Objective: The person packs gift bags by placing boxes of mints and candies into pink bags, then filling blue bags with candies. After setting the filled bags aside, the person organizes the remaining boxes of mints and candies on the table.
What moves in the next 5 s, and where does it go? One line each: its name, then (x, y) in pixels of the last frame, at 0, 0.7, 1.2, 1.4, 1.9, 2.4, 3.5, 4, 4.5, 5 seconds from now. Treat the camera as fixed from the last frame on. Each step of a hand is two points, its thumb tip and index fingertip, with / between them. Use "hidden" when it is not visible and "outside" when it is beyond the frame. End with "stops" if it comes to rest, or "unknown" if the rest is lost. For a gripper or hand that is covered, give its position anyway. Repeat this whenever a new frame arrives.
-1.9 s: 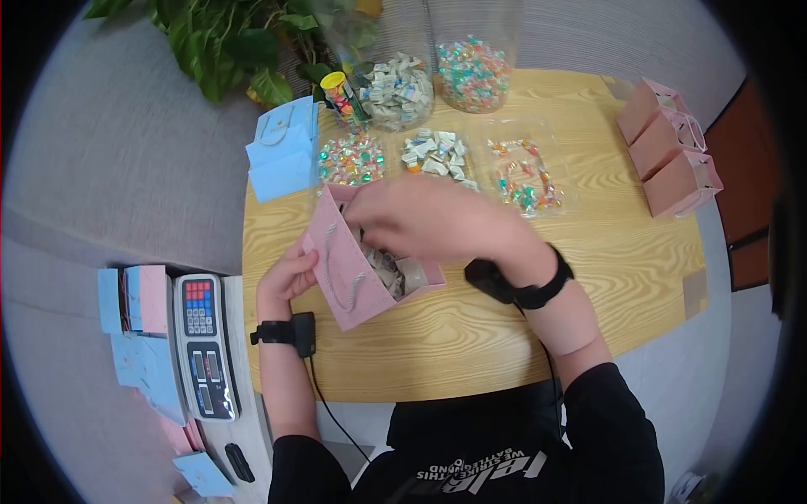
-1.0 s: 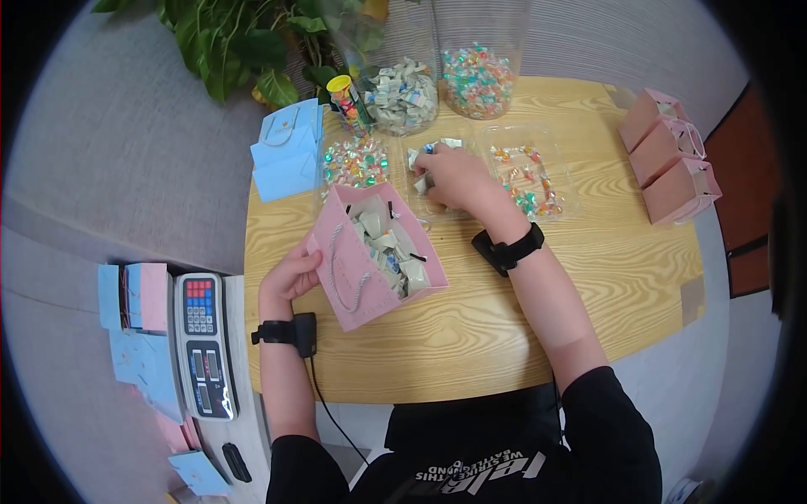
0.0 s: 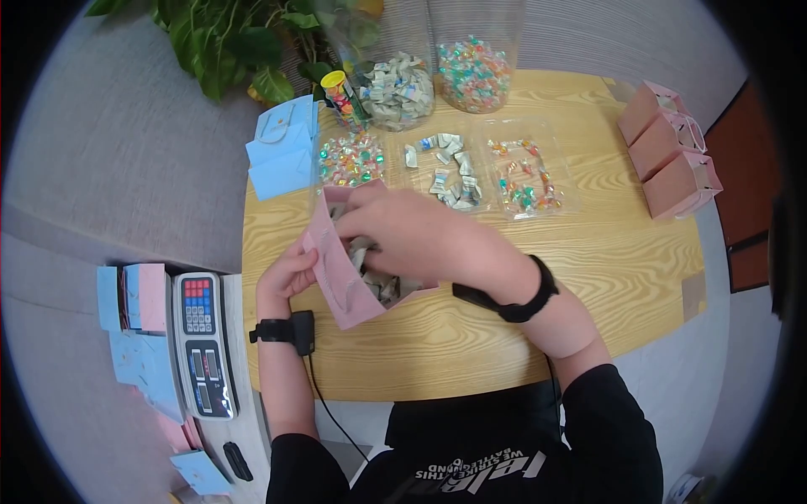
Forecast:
pink paper gift bag: (358, 262) (356, 262) (366, 258) (373, 248) stops
handful of white wrapped candies: hidden hidden hidden (412, 196) (448, 192) (431, 163) (425, 163) (426, 163) (422, 168) (421, 146)
right hand: (375, 261)/(345, 250) (387, 280)/(375, 272) (382, 260)/(363, 249) (428, 184)/(420, 161) (445, 191)/(442, 183) (437, 196)/(417, 134) (429, 194)/(414, 142) (431, 183)/(412, 135) (426, 191)/(411, 157) (422, 153)/(411, 143)

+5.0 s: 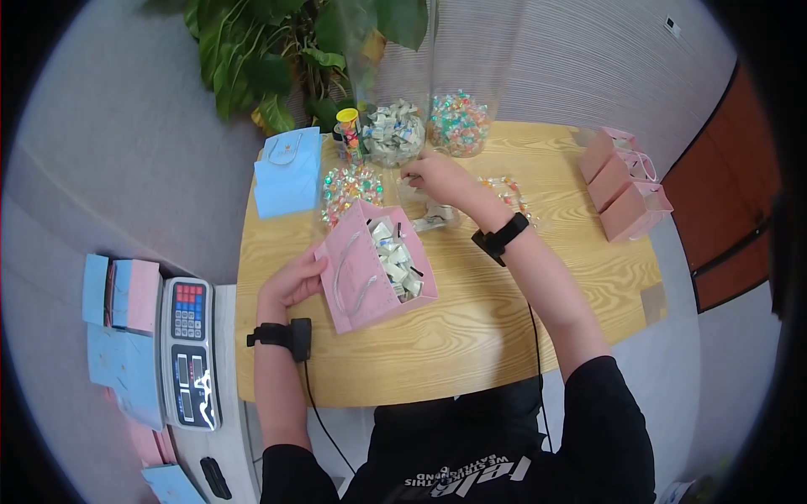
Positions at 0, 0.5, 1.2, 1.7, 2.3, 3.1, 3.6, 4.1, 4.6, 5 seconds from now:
handful of white wrapped candies: (415, 180) (422, 205) (423, 206) (426, 188) (391, 238) hidden hidden hidden hidden hidden
white wrapped candy: hidden hidden hidden hidden hidden hidden (448, 259) (452, 208) hidden hidden
right hand: (415, 186)/(406, 177) (421, 224)/(412, 186) (431, 204)/(429, 203) (411, 199)/(411, 189) (398, 244)/(384, 226) (389, 266)/(379, 260) (458, 266)/(459, 252) (453, 225)/(449, 214) (443, 209)/(442, 206) (439, 208)/(435, 204)

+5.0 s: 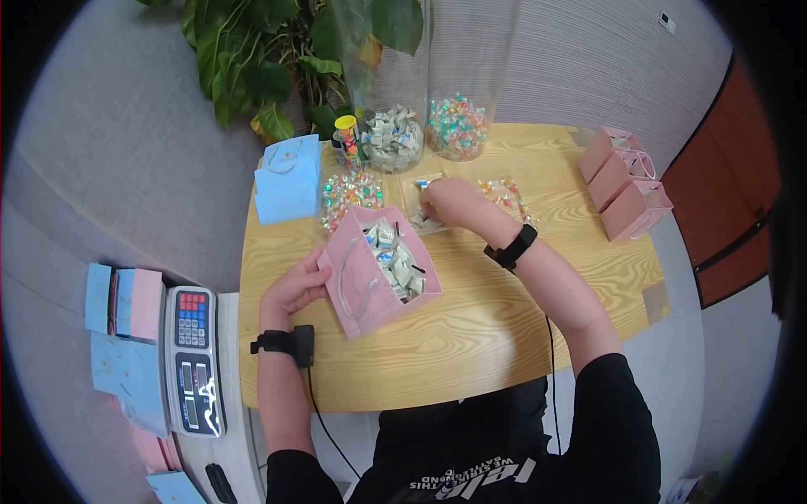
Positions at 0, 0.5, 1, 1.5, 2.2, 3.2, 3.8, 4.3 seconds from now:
pink paper gift bag: (377, 270) (377, 270) (378, 270) (378, 269) (373, 274) (378, 275) (432, 279) (456, 301)
handful of white wrapped candies: (426, 205) (423, 205) (421, 212) (426, 177) (388, 247) hidden hidden hidden
left hand: (328, 266)/(337, 244) (328, 267)/(337, 245) (329, 266)/(337, 245) (329, 264)/(338, 246) (330, 266)/(340, 246) (338, 281)/(345, 251) (394, 319)/(380, 233) (426, 319)/(417, 263)
right hand: (438, 212)/(435, 209) (422, 221)/(408, 186) (427, 218)/(420, 207) (429, 186)/(422, 167) (394, 254)/(385, 237) (421, 261)/(416, 242) (469, 304)/(455, 226) (485, 313)/(471, 262)

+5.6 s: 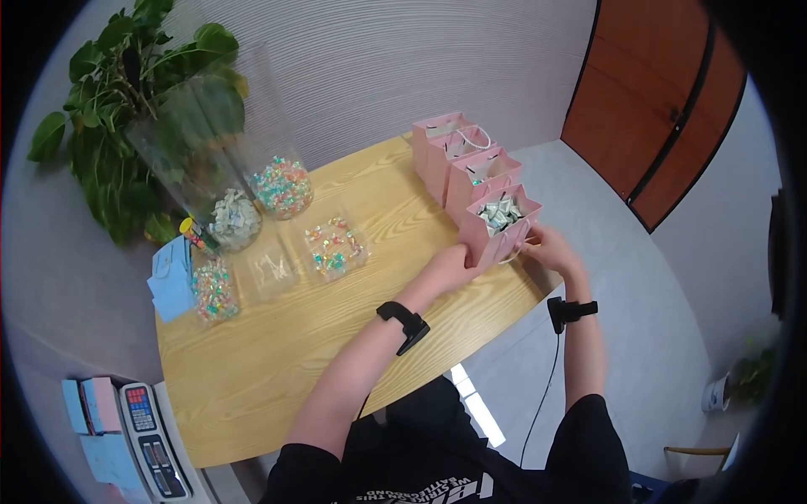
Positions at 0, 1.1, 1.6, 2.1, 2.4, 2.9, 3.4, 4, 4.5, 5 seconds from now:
blue paper gift bag: (171, 268) (171, 268) (171, 268) (171, 268) (171, 268) (174, 268) (165, 259) (210, 285) (242, 230) (219, 244)
left hand: (481, 271)/(464, 260) (418, 329)/(416, 318) (290, 352)/(273, 348) (286, 357)/(276, 346) (284, 354)/(275, 344) (164, 276)/(159, 268) (161, 275)/(154, 265) (187, 318)/(188, 300) (219, 276)/(188, 240) (184, 261)/(190, 246)
right hand: (517, 247)/(517, 234) (437, 321)/(433, 304) (297, 349)/(295, 338) (295, 352)/(297, 336) (296, 352)/(297, 335) (297, 352)/(296, 335) (298, 353)/(295, 336) (251, 272)/(256, 272) (249, 231)/(257, 214) (237, 270)/(243, 245)

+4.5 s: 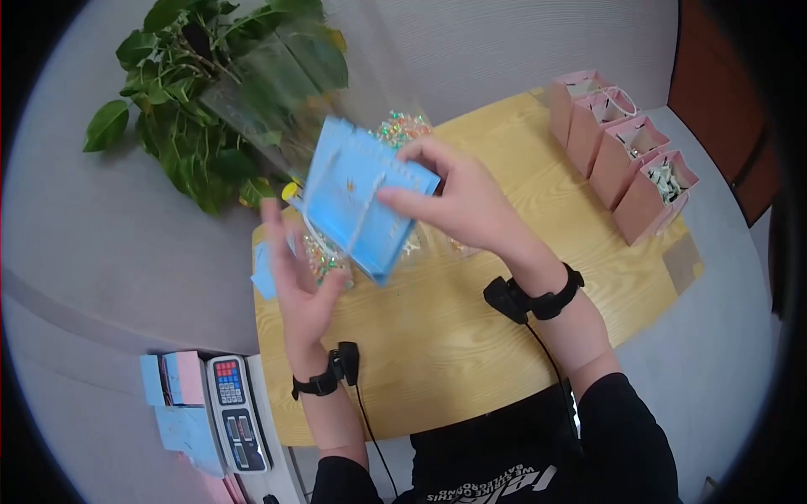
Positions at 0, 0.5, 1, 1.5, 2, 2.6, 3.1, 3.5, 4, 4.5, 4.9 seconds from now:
blue paper gift bag: (366, 198) (327, 217) (313, 233) (325, 244) (388, 259) (378, 329) (386, 324) (389, 333) stops
left hand: (341, 261)/(295, 217) (289, 238)/(296, 218) (256, 264)/(274, 232) (254, 253)/(286, 223) (305, 254)/(323, 222) (326, 319)/(349, 303) (339, 317)/(359, 309) (338, 319)/(359, 310) (339, 319)/(360, 305) stops
right hand: (385, 204)/(392, 180) (364, 251)/(371, 219) (387, 285)/(393, 272) (391, 312)/(383, 300) (392, 293)/(372, 265) (427, 348)/(406, 326) (466, 229)/(458, 193) (461, 237)/(456, 213) (453, 229)/(435, 195) (449, 228)/(439, 194) (463, 238)/(450, 203)

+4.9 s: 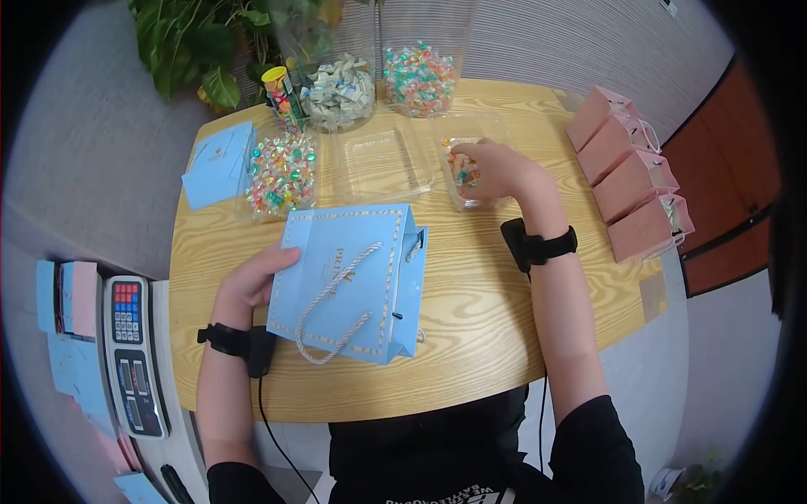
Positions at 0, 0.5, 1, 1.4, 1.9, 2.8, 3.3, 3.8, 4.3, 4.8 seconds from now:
blue paper gift bag: (347, 282) (348, 279) (352, 278) (354, 271) (351, 262) (357, 244) (343, 248) (332, 251) (341, 257) (357, 251)
handful of colorful wrapped candies: (464, 170) (462, 165) (472, 174) (465, 174) (468, 174) (491, 135) (396, 218) hidden hidden hidden
left hand: (295, 251)/(315, 235) (298, 253)/(319, 234) (304, 251)/(323, 228) (305, 248)/(324, 227) (300, 237)/(324, 234) (297, 231)/(320, 224) (286, 231)/(313, 232) (277, 233)/(309, 237) (286, 243)/(313, 238) (293, 239)/(317, 234)
right hand: (465, 194)/(458, 153) (455, 187)/(444, 137) (455, 174)/(442, 136) (461, 194)/(447, 163) (465, 188)/(453, 173) (481, 134)/(480, 132) (390, 237)/(381, 217) (361, 265)/(354, 244) (358, 307)/(341, 290) (457, 331)/(455, 308)

